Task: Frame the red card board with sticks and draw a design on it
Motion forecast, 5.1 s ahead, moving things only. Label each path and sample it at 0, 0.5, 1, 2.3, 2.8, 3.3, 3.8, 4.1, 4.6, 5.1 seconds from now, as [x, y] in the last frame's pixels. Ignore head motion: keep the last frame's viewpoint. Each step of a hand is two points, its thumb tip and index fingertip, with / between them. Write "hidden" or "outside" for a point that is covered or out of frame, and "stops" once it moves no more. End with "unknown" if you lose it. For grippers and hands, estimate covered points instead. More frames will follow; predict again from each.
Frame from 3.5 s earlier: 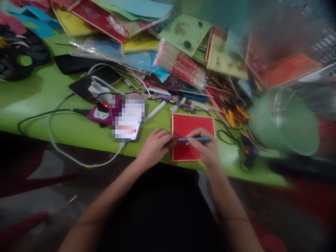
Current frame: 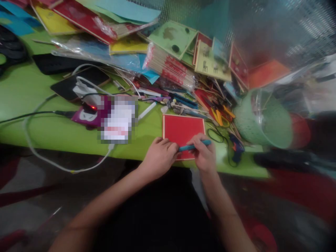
teal marker pen: [193, 146] [193, 142] [227, 135] [183, 129] [191, 129] [193, 129] [192, 130] [189, 131] [185, 132] [184, 132]
left hand: [179, 150]/[174, 153] [180, 148]/[173, 151] [167, 143]/[161, 151] [170, 150]/[167, 152] stops
right hand: [193, 138]/[189, 145] [194, 134]/[192, 142] [230, 126]/[225, 138] [182, 128]/[184, 130] [189, 128]/[191, 131] [191, 128]/[192, 130] [191, 129]/[192, 130] [186, 130]/[188, 132] [182, 130]/[184, 133] [181, 131]/[183, 133]

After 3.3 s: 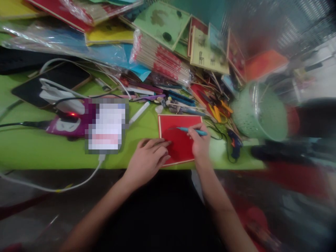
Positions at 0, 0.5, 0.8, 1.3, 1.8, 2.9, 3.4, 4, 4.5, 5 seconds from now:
teal marker pen: [192, 131] [192, 132] [188, 134] [185, 135] [184, 135] [195, 134] [197, 131] [186, 133] stops
right hand: [189, 129]/[191, 130] [189, 129]/[191, 131] [185, 131]/[187, 133] [181, 132]/[183, 134] [179, 133]/[182, 134] [192, 131]/[193, 133] [194, 128]/[195, 131] [182, 130]/[184, 131] [180, 131]/[183, 131] [179, 131]/[181, 131]

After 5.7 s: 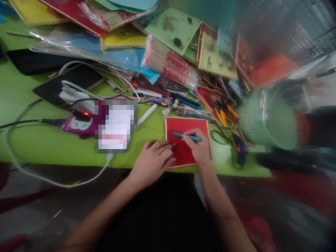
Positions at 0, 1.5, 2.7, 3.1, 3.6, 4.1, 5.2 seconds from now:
teal marker pen: [187, 137] [199, 135] [199, 136] [199, 136] [200, 137] [200, 138] [192, 132]
right hand: [183, 135]/[185, 136] [196, 133]/[197, 135] [196, 132]/[198, 135] [197, 133]/[198, 135] [199, 134]/[200, 137] [198, 134]/[199, 137] [187, 132]/[189, 132]

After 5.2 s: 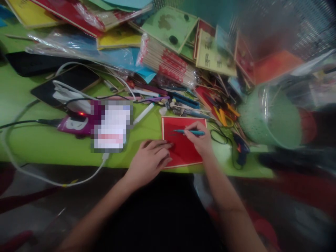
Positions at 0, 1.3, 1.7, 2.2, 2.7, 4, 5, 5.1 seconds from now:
teal marker pen: [190, 132] [188, 132] [186, 131] [185, 129] [187, 128] [195, 131] [217, 120] [209, 124]
right hand: [184, 131]/[187, 131] [182, 131]/[185, 131] [181, 130]/[183, 130] [180, 129]/[183, 128] [183, 128]/[185, 127] [191, 129]/[193, 131] [221, 120]/[218, 122] [210, 121]/[210, 123]

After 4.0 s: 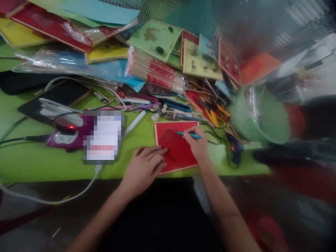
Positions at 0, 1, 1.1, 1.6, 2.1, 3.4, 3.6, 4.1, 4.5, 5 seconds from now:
teal marker pen: [188, 134] [208, 122] [200, 126] [184, 132] [183, 132] [183, 132] [183, 132] [186, 133] [187, 132] [181, 132]
right hand: [184, 133]/[186, 134] [211, 122]/[209, 124] [201, 123]/[201, 125] [179, 130]/[182, 132] [178, 130]/[181, 131] [179, 130]/[181, 131] [179, 130]/[181, 132] [181, 131]/[184, 133] [183, 130]/[185, 132] [178, 131]/[180, 132]

